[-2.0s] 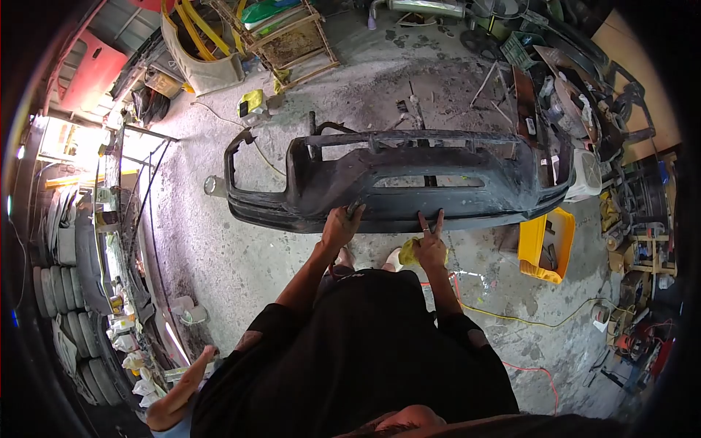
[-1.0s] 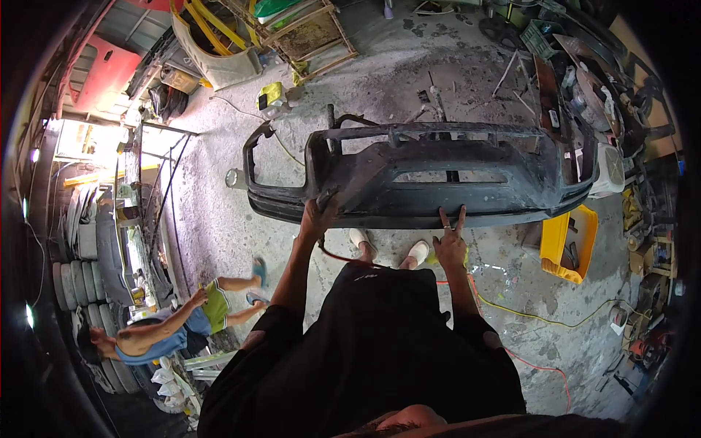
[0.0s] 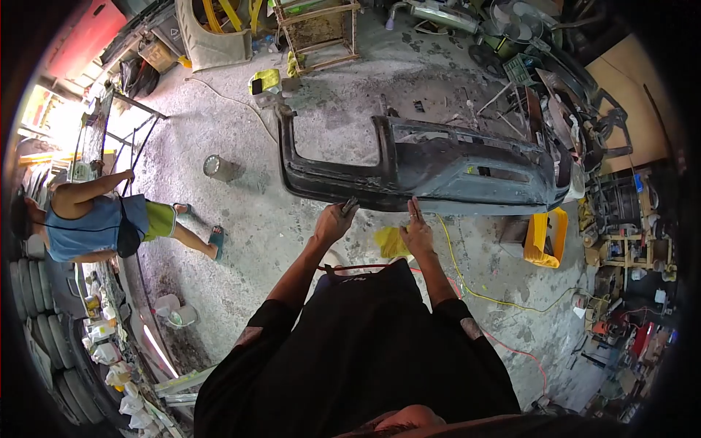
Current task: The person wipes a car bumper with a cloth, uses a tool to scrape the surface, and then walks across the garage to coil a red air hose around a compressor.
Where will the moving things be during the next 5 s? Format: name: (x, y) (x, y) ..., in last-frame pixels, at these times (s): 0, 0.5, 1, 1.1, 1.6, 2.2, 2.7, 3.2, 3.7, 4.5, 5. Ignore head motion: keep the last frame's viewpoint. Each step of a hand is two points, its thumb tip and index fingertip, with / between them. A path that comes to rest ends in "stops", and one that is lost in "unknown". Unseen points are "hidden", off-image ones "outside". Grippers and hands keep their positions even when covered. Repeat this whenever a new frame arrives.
yellow cloth: (391, 242) (352, 232) (355, 221) (350, 218) (303, 203) (304, 281) (311, 323) (306, 303) (273, 264) (267, 268) (268, 257)
metal air blow gun: (348, 206) (351, 185) (308, 178) (287, 173) (264, 162) (249, 155) (245, 176) (235, 146) (254, 142) (268, 146) (270, 143)
red air hose: (361, 267) (324, 239) (372, 239) (366, 236) (353, 261) (319, 248) (296, 290) (277, 255) (260, 211) (273, 205) (273, 203)
left hand: (357, 208)/(350, 210) (357, 187)/(341, 193) (311, 176)/(304, 186) (293, 168)/(288, 178) (267, 161)/(262, 167) (257, 157)/(249, 170) (254, 179)/(247, 190) (243, 147)/(238, 159) (257, 144)/(260, 147) (268, 152)/(273, 152) (271, 146)/(273, 150)
right hand: (401, 228)/(413, 200) (364, 220)/(372, 188) (360, 209)/(372, 179) (357, 207)/(369, 178) (310, 185)/(331, 178) (307, 285)/(312, 293) (307, 321)/(312, 328) (310, 302)/(314, 309) (277, 267)/(281, 276) (264, 271)/(269, 280) (267, 262)/(271, 270)

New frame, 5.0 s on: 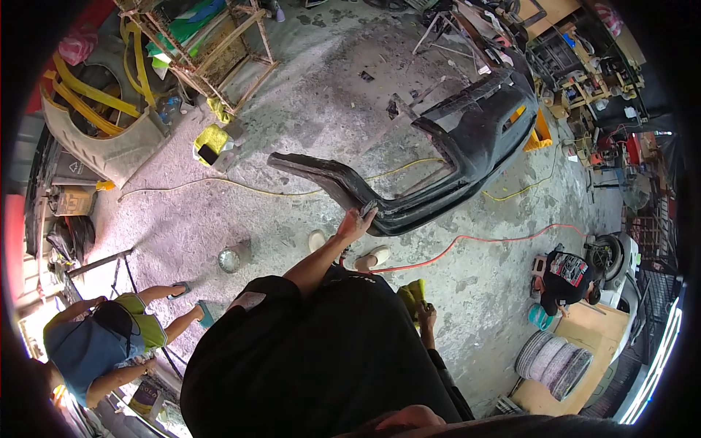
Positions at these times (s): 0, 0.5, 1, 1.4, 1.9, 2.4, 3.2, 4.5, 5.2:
metal air blow gun: (367, 209) (391, 213) (365, 205) (326, 194) (360, 227) (327, 198) (285, 178) (333, 207) (364, 230)
red air hose: (432, 260) (440, 259) (434, 259) (421, 252) (425, 255) (412, 249) (397, 234) (407, 247) (418, 251)
left hand: (376, 212)/(374, 213) (399, 215)/(385, 222) (374, 209)/(366, 204) (337, 190)/(332, 207) (368, 230)/(363, 230) (337, 196)/(336, 203) (289, 173)/(291, 188) (341, 206)/(339, 206) (369, 231)/(366, 230)

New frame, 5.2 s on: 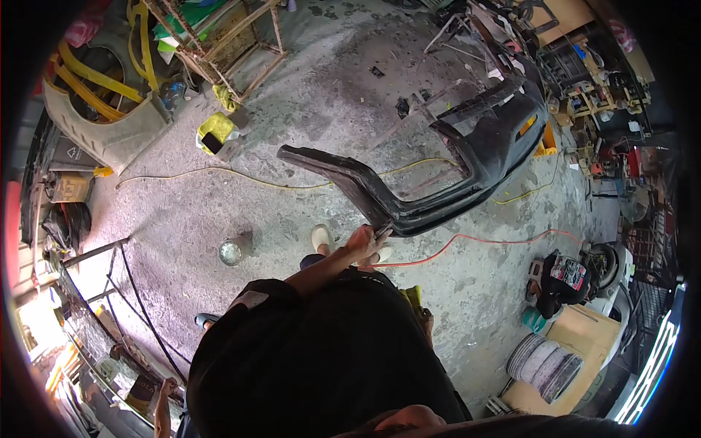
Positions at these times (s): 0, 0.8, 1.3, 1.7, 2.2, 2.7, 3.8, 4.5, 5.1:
yellow cloth: (412, 300) (430, 312) (465, 322) (479, 302) (499, 286) (528, 253) (539, 210) (538, 209) (530, 227)
metal air blow gun: (382, 232) (419, 239) (473, 234) (495, 213) (506, 198) (544, 180) (562, 220) (541, 195) (528, 195)
red air hose: (435, 255) (467, 274) (498, 279) (514, 259) (524, 241) (554, 238) (593, 246) (556, 236) (550, 233)
left hand: (388, 233)/(384, 232) (427, 242)/(419, 239) (481, 234)/(471, 235) (501, 214)/(493, 215) (513, 198)/(501, 199) (553, 179)/(539, 184) (568, 224)/(560, 220) (547, 195)/(537, 199) (534, 192)/(526, 205)
right hand: (416, 307)/(420, 310) (433, 317)/(434, 319) (473, 324)/(473, 327) (485, 308)/(485, 310) (501, 290)/(500, 293) (532, 253)/(531, 254) (545, 205)/(539, 202) (548, 209)/(542, 205) (536, 223)/(533, 224)

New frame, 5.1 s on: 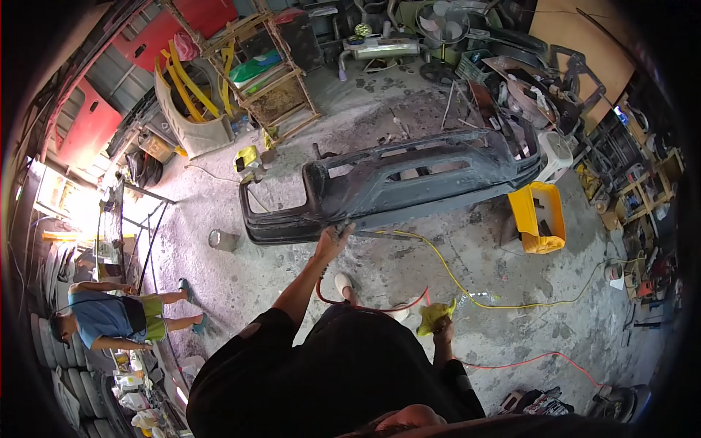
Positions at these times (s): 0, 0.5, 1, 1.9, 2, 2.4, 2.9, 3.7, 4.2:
yellow cloth: (436, 316) (433, 265) (431, 297) (386, 290) (388, 292) (385, 303) (374, 275) (294, 168) (328, 203)
metal air blow gun: (341, 229) (404, 280) (311, 236) (243, 242) (240, 241) (264, 237) (280, 238) (263, 238) (287, 237)
red air hose: (403, 308) (419, 321) (370, 299) (251, 286) (246, 284) (305, 266) (322, 270) (324, 271) (404, 347)
left hand: (352, 227)/(343, 243) (411, 290)/(399, 284) (320, 234)/(317, 233) (251, 237)/(248, 251) (248, 234)/(245, 248) (269, 236)/(268, 248) (284, 239)/(286, 241) (268, 238)/(270, 245) (293, 240)/(295, 243)
right hand: (448, 314)/(444, 314) (449, 277)/(441, 271) (451, 301)/(445, 297) (397, 309)/(398, 295) (396, 311)/(403, 295) (393, 324)/(396, 305) (392, 291)/(395, 271) (332, 154)/(335, 158) (361, 236)/(374, 235)

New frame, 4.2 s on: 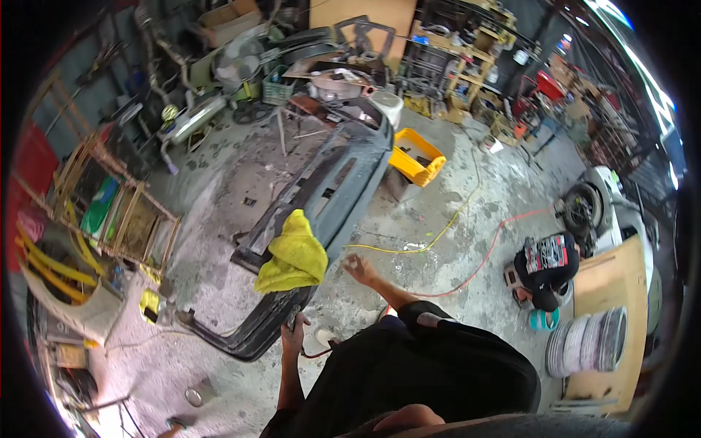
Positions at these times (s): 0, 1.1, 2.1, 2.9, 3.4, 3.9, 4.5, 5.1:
metal air blow gun: (292, 320) (544, 165) (521, 117) (537, 106) (542, 99) (557, 96) (562, 106) (571, 112)
red air hose: (455, 289) (525, 212) (542, 148) (543, 116) (545, 105) (558, 112) (566, 124) (576, 132)
left hand: (301, 317)/(303, 319) (553, 156)/(548, 150) (525, 120)/(523, 122) (543, 109)/(538, 108) (545, 102)/(543, 101) (559, 99)/(558, 97) (564, 109)/(563, 108) (573, 115)/(572, 114)
right hand: (341, 266)/(347, 257) (511, 258)/(511, 260) (548, 144)/(552, 141) (539, 103)/(541, 101) (546, 98)/(546, 97) (551, 129)/(550, 131) (565, 153)/(564, 155) (574, 149)/(573, 152)

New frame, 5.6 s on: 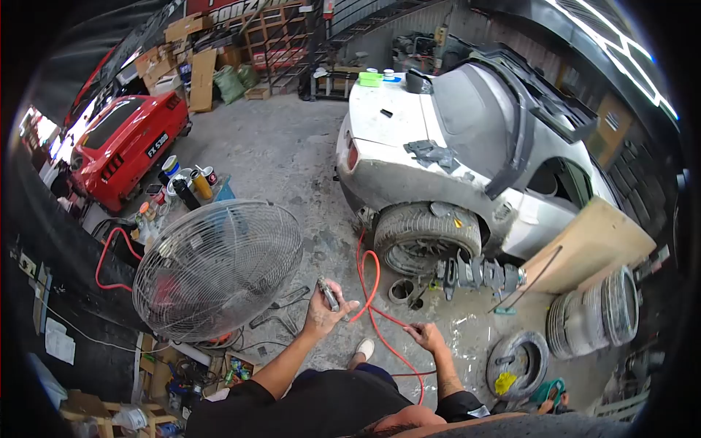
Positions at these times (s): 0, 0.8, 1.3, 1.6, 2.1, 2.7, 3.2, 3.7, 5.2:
metal air blow gun: (328, 295) (312, 162) (278, 130) (257, 120) (243, 92) (253, 72) (256, 65) (272, 49) (264, 65)
red air hose: (372, 290) (310, 168) (282, 143) (282, 130) (263, 101) (272, 80) (280, 65) (288, 57) (291, 53)
left hand: (356, 304)/(337, 292) (329, 160)/(315, 156) (289, 122)/(279, 127) (265, 114)/(256, 118) (252, 90)/(245, 92) (256, 69)/(254, 71) (254, 64)/(253, 65) (269, 48)/(269, 49) (265, 62)/(266, 65)
right hand: (406, 330)/(411, 327) (357, 191)/(362, 193) (323, 147)/(327, 150) (321, 140)/(327, 144) (291, 108)/(290, 112) (289, 84)/(288, 87) (289, 69)/(289, 71) (294, 64)/(294, 65) (292, 38)/(293, 40)

